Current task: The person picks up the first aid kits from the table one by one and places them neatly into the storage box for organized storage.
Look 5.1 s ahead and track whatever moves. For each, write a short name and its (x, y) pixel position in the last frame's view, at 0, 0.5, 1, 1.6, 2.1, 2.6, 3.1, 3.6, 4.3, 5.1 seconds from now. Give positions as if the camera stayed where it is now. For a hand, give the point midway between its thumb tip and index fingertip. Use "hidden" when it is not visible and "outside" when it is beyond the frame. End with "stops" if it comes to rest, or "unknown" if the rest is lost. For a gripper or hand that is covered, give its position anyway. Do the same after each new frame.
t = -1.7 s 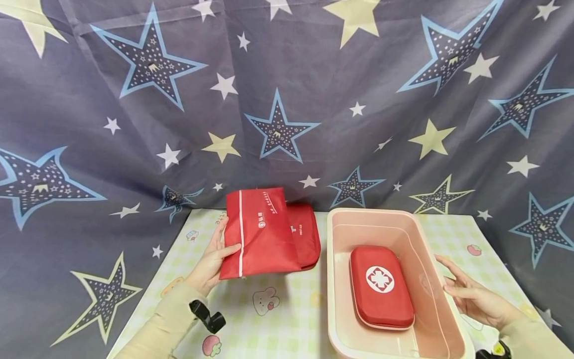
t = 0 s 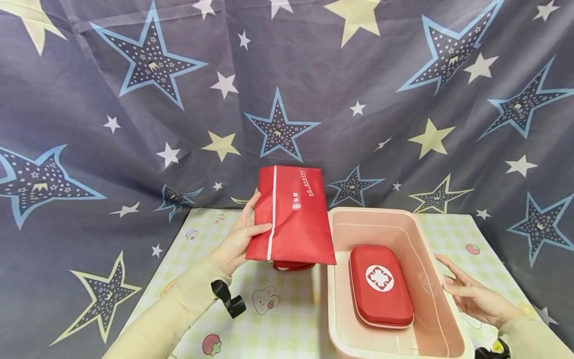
flat red pouch with white zipper: (291, 216) (318, 212) (346, 211) (371, 217) (377, 224) (383, 236) (381, 244) (385, 252) (387, 265) (392, 277)
left hand: (260, 208) (286, 203) (312, 202) (336, 204) (348, 213) (352, 225) (350, 232) (354, 238) (359, 246) (368, 256)

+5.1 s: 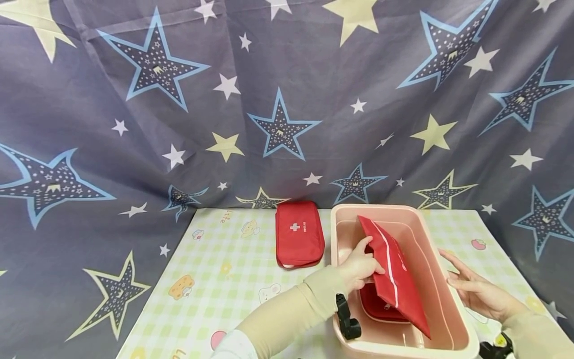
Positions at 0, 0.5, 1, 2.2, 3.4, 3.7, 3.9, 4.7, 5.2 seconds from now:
flat red pouch with white zipper: (396, 272) (391, 276) (390, 279) (393, 285) (380, 291) stops
left hand: (371, 252) (364, 256) (363, 256) (355, 244) (323, 241) (316, 245) (313, 245) (300, 241) (278, 234)

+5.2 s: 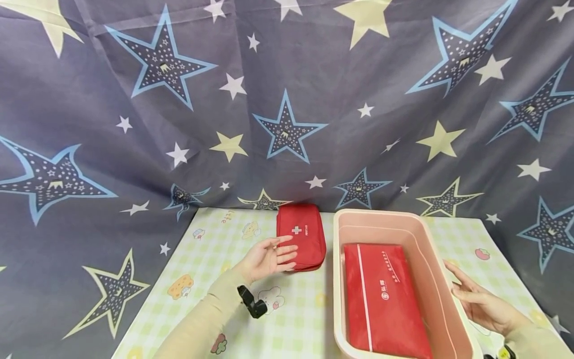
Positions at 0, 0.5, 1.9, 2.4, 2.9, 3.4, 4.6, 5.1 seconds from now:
red first aid bag with white cross: (300, 236) (300, 236) (300, 236) (300, 236) (302, 236) (303, 236) (295, 235) (289, 232)
left hand: (281, 237) (269, 238) (267, 253) (271, 251) (275, 247) (277, 247) (267, 249) (262, 247)

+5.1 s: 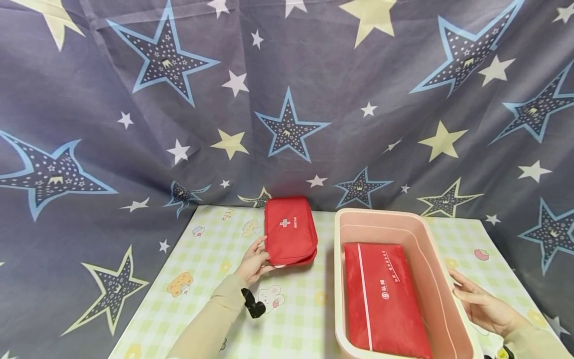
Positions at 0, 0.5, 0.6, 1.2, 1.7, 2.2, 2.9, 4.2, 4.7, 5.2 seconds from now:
red first aid bag with white cross: (291, 231) (288, 229) (288, 229) (287, 224) (288, 220) (290, 217) (294, 212) (310, 212) (328, 218) (353, 240)
left hand: (262, 245) (259, 243) (258, 242) (255, 237) (255, 234) (255, 231) (258, 228) (268, 228) (283, 230) (309, 241)

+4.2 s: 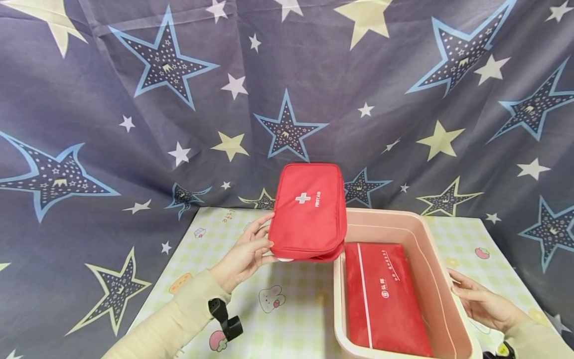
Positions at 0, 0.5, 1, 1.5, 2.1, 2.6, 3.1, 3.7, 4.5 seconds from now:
red first aid bag with white cross: (309, 211) (326, 217) (351, 239) (371, 249) (389, 262) (398, 264) (400, 267) (397, 273) hidden
left hand: (267, 228) (282, 229) (308, 240) (329, 247) (351, 254) (363, 257) (368, 261) (365, 269) unknown

